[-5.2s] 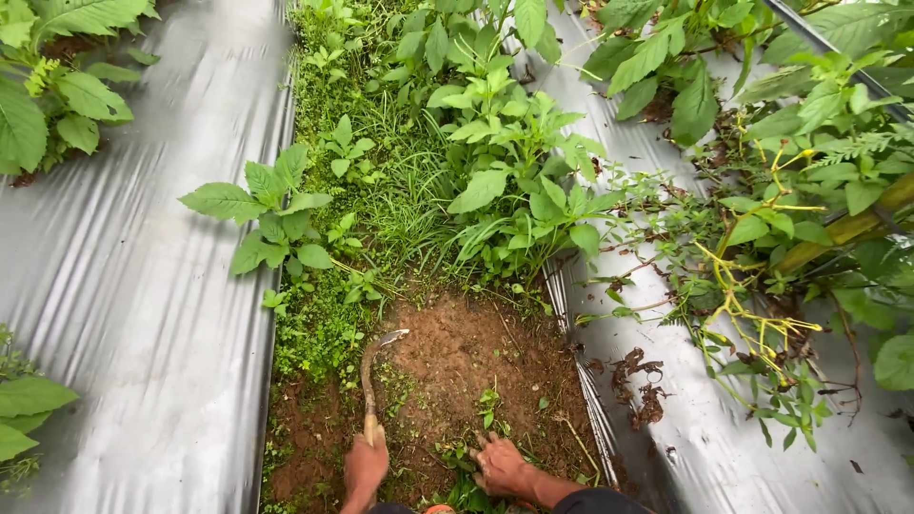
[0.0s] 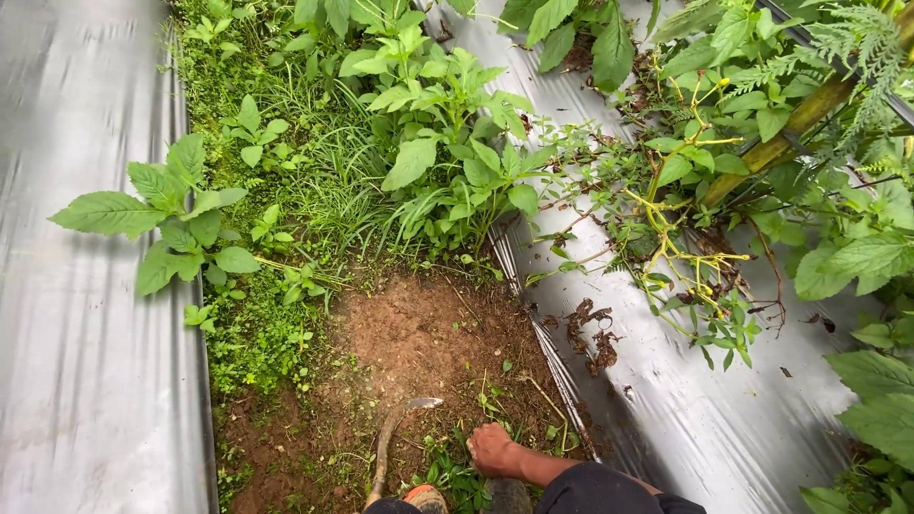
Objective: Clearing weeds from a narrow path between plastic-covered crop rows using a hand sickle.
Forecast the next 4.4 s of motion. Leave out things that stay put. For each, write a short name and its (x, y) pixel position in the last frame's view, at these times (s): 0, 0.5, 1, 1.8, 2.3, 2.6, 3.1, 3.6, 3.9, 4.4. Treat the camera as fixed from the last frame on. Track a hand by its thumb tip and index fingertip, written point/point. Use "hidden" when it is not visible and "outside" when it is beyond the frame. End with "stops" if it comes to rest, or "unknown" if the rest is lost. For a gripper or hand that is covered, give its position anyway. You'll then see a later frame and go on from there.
hand sickle with wooden handle: hidden hidden (340, 460) (343, 438) (304, 435) (219, 429) (212, 457) (243, 487) (259, 502) (265, 496)
right hand: (475, 453)/(485, 458) (478, 451)/(484, 456) (480, 450)/(484, 460) (483, 449)/(498, 454) (442, 342)/(455, 341) (264, 375)/(242, 365) (204, 378)/(180, 343) (211, 336)/(222, 323) (265, 378)/(267, 378) (233, 366)/(235, 364)

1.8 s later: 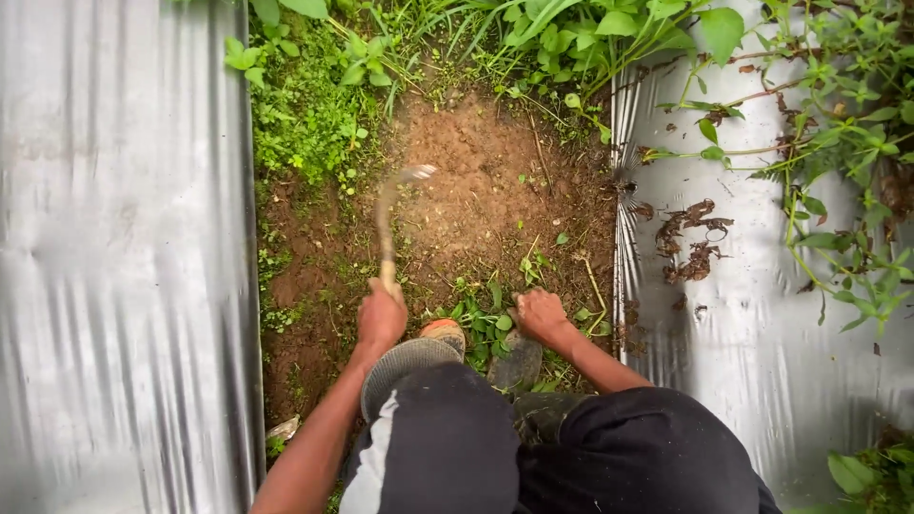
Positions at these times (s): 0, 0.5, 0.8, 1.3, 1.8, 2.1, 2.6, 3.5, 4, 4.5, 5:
hand sickle with wooden handle: (387, 254) (355, 241) (271, 207) (258, 233) (287, 272) (300, 289) (307, 286) (329, 248) (334, 216) (335, 188) (357, 257)
left hand: (396, 288)/(392, 292) (365, 282)/(360, 273) (321, 242)/(296, 243) (314, 257)/(278, 262) (325, 289)/(313, 289) (331, 297)/(327, 301) (339, 292)/(336, 296) (349, 264)/(355, 273) (358, 229)/(358, 238) (353, 200)/(362, 223) (378, 268)/(384, 291)
right hand: (513, 307)/(524, 315) (518, 191)/(532, 195) (328, 162)/(302, 141) (253, 142)/(226, 86) (265, 91)/(274, 79) (318, 165)/(319, 166) (282, 138)/(284, 137) (346, 148)/(348, 154) (337, 160)/(323, 119) (357, 139)/(359, 126) (387, 154)/(396, 161)

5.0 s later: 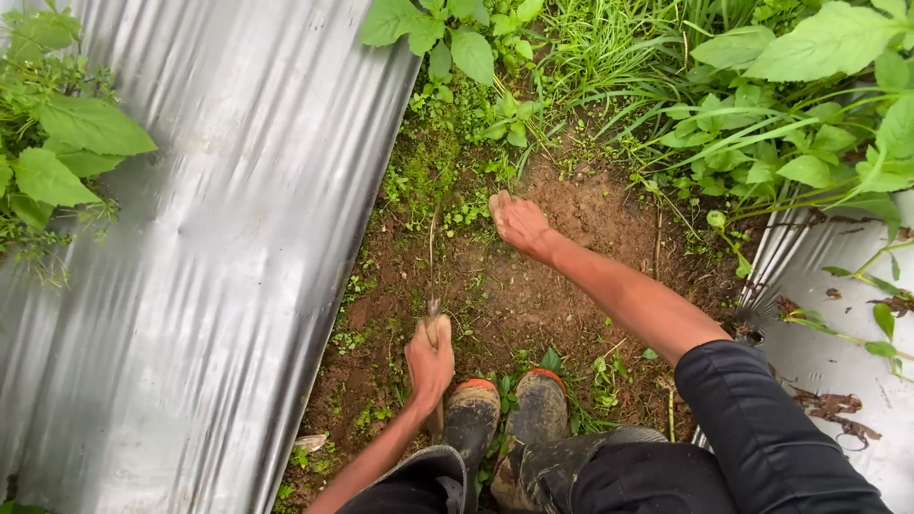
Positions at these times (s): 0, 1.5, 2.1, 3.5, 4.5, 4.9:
hand sickle with wooden handle: (433, 304) (408, 255) (417, 290) (402, 298) (412, 302) (401, 306)
left hand: (448, 323)/(446, 346) (424, 268)/(432, 294) (430, 314)/(434, 324) (416, 314)/(415, 335) (427, 319)/(426, 330) (417, 318)/(410, 321)
right hand: (497, 209)/(503, 216) (507, 229)/(501, 206) stops

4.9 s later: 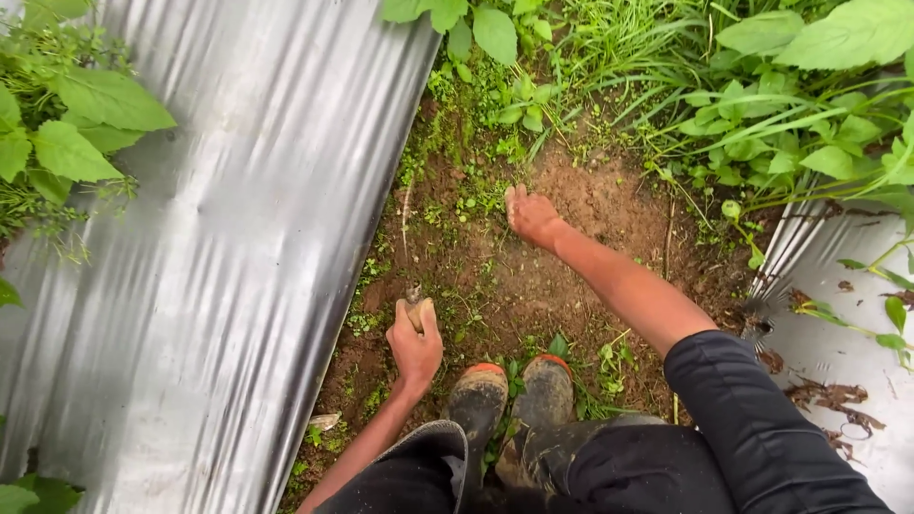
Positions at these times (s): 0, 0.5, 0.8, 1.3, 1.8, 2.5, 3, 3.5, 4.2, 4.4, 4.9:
hand sickle with wooden handle: (413, 291) (423, 303) (418, 249) (425, 258) (427, 243) (433, 247) (429, 257) (443, 218) (448, 204) stops
left hand: (430, 303)/(421, 306) (436, 319)/(438, 345) (431, 260)/(432, 273) (442, 272)/(432, 278) (441, 258)/(440, 279) (449, 258)/(450, 271) (448, 268)/(441, 276) (453, 234)/(451, 252) (459, 216)/(448, 228) (468, 220)/(456, 227) (462, 222)/(461, 235)

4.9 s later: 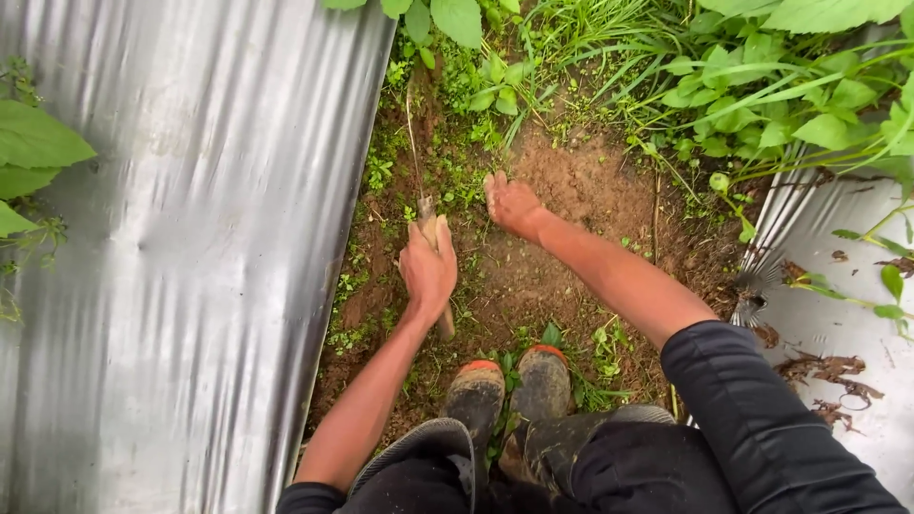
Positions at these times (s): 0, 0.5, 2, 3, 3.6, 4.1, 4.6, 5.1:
hand sickle with wooden handle: (426, 207) (433, 240) (422, 275) (409, 309) (411, 312) (407, 313) (407, 313) (403, 319)
small broad-leaved weed: (497, 86) (497, 86) (497, 86) (497, 86) (497, 86) (497, 86) (497, 86) (545, 107)
left hand: (440, 222)/(441, 235) (444, 260)/(448, 274) (433, 293)/(436, 313) (429, 323)/(427, 340) (433, 327)/(426, 349) (431, 327)/(424, 346) (433, 331)/(424, 339) (423, 340)/(421, 346)
right hand: (490, 204)/(491, 179) (491, 202)/(492, 180) (523, 224)/(517, 214) (472, 149)/(443, 129) (466, 170)/(472, 159) (430, 240)/(438, 186) (483, 170)/(482, 157) (502, 115)/(519, 124)

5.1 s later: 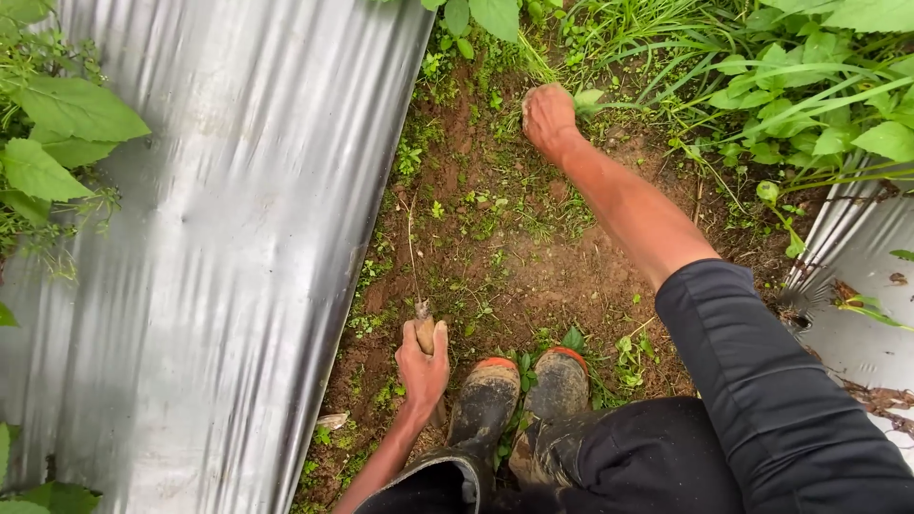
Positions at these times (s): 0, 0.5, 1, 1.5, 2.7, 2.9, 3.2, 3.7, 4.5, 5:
hand sickle with wooden handle: (421, 307) (429, 297) (421, 303) (432, 293) (481, 189) (475, 228) (483, 234) (506, 176) (505, 169) (506, 229)
small broad-leaved weed: (580, 103) (542, 131) (514, 137) (501, 157) (595, 182) stops
left hand: (439, 329)/(437, 335) (447, 315)/(439, 319) (440, 323)/(431, 326) (448, 317)/(434, 314) (496, 218)/(477, 223) (486, 256)/(475, 265) (498, 243)/(489, 257) (517, 202)/(511, 214) (515, 197)/(504, 204) (526, 231)/(502, 244)
right hand: (536, 109)/(553, 120) (517, 175)/(512, 170) (481, 157)/(477, 160) (467, 207)/(467, 196) (564, 254)/(568, 218) (565, 256)/(569, 221) (569, 255)/(569, 221) (577, 254)/(572, 221) (587, 253)/(574, 223) (575, 249)/(566, 227)

